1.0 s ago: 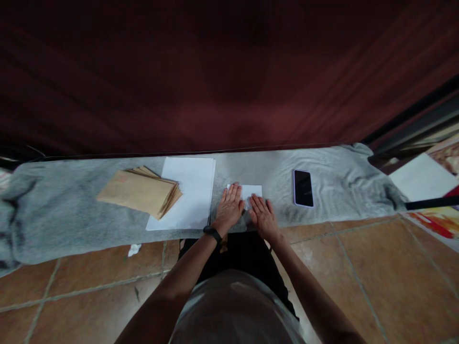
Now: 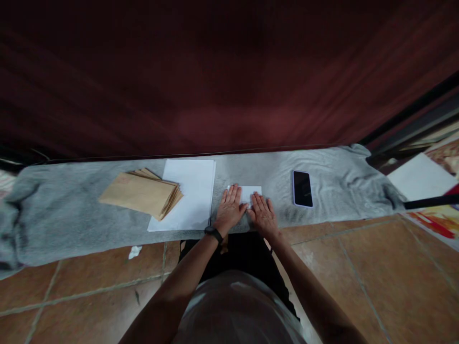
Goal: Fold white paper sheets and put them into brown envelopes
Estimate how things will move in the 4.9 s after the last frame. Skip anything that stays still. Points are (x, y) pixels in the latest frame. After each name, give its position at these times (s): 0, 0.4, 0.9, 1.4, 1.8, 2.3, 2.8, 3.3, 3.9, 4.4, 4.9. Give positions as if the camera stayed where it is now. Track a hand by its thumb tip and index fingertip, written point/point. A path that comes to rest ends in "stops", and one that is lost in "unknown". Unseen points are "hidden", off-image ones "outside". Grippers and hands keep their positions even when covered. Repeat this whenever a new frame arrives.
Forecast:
left hand: (246, 205)/(240, 189) (245, 204)/(237, 189) (244, 204)/(237, 188) (265, 211)/(265, 198) (258, 204)/(257, 190) (253, 207)/(252, 192) unknown
right hand: (249, 211)/(251, 196) (253, 213)/(255, 198) (257, 223)/(255, 209) (258, 223)/(255, 212) (258, 222)/(256, 210) (260, 223)/(257, 210) (262, 223)/(260, 210) (263, 214)/(264, 204) (262, 202)/(261, 198) (262, 202)/(261, 196) (245, 206)/(245, 193)

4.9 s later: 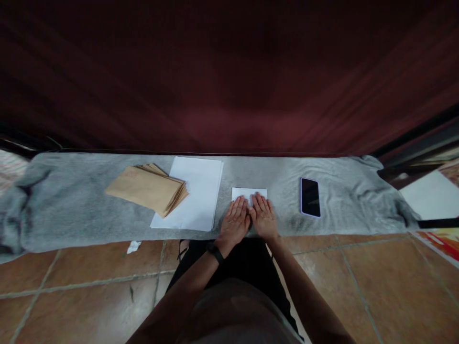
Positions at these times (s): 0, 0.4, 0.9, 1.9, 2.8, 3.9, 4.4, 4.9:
folded white paper: (249, 200) (249, 199) (249, 201) (249, 201) (257, 193) (252, 201) stops
left hand: (247, 217)/(247, 202) (256, 208)/(253, 194) (245, 206)/(239, 191) (237, 209)/(236, 196) (244, 206)/(241, 198) (256, 223)/(251, 206) (249, 226)/(241, 208) (251, 208)/(251, 195)
right hand: (251, 210)/(251, 196) (257, 210)/(256, 195) (258, 208)/(263, 195) (250, 218)/(253, 203) (262, 204)/(254, 203) (253, 220)/(248, 205) (263, 220)/(266, 205) (252, 206)/(251, 194)

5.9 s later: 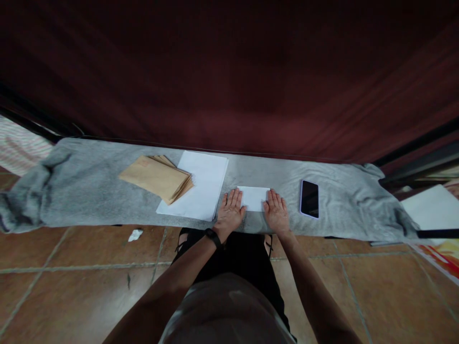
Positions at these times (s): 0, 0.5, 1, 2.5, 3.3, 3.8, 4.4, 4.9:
left hand: (245, 208)/(241, 193) (244, 209)/(245, 195) (244, 210)/(247, 197) (247, 205)/(246, 192) (196, 195)/(196, 183) (175, 194)/(169, 187) (174, 197)/(172, 191) (167, 194)/(167, 191)
right hand: (266, 205)/(269, 192) (266, 207)/(269, 194) (253, 218)/(254, 203) (252, 203)/(252, 191) (260, 204)/(265, 191) unknown

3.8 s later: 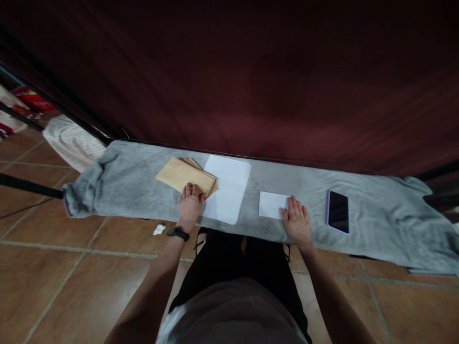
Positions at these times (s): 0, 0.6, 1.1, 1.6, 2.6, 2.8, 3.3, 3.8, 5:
brown envelope: (186, 177) (185, 177) (182, 176) (214, 187) (239, 223) (239, 222) (252, 241) (248, 263) (242, 235)
left hand: (203, 195)/(198, 188) (202, 197)/(200, 191) (197, 194)/(197, 191) (220, 208)/(222, 204) (239, 242)/(250, 208) (240, 240)/(249, 207) (250, 259)/(262, 224) (248, 277)/(268, 258) (237, 243)/(254, 224)

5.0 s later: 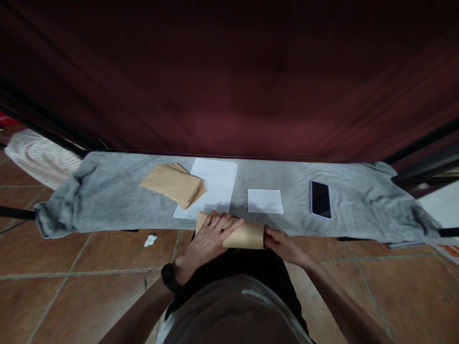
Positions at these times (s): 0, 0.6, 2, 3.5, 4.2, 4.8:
folded white paper: (265, 201) (264, 201) (258, 209) (261, 208) hidden hidden
brown envelope: (230, 232) (215, 214) (219, 215) (233, 216) (258, 191) (264, 190)
left hand: (227, 242)/(241, 220) (219, 226)/(220, 199) (223, 229)/(224, 200) (233, 229)/(237, 202) (246, 212)/(237, 195) (265, 210)/(261, 212)
right hand: (262, 235)/(255, 235) (271, 205)/(281, 200) (267, 211)/(264, 215) (260, 216)/(261, 216) (276, 211)/(276, 209) (277, 211)/(278, 212)

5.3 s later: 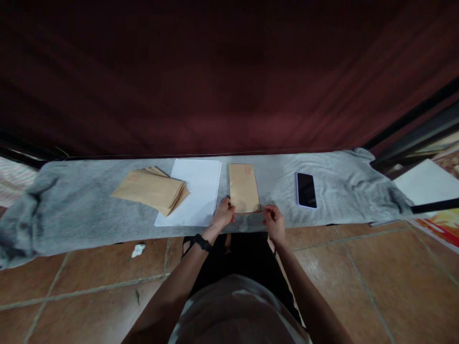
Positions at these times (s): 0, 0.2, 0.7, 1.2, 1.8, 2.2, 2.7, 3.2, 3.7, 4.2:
left hand: (235, 208)/(234, 207) (234, 208)/(232, 206) (230, 207)/(231, 207) (250, 188)/(246, 176) (248, 187)/(245, 175) (249, 207)/(246, 190) (245, 225)/(244, 207) (242, 230)/(244, 217) stops
right hand: (265, 211)/(265, 209) (260, 208)/(256, 201) (248, 200)/(242, 191) (247, 193)/(244, 181) (246, 191)/(244, 178) (248, 207)/(245, 193) (250, 220)/(247, 205) (255, 216)/(247, 206) (243, 186)/(240, 175) (236, 194)/(232, 181)

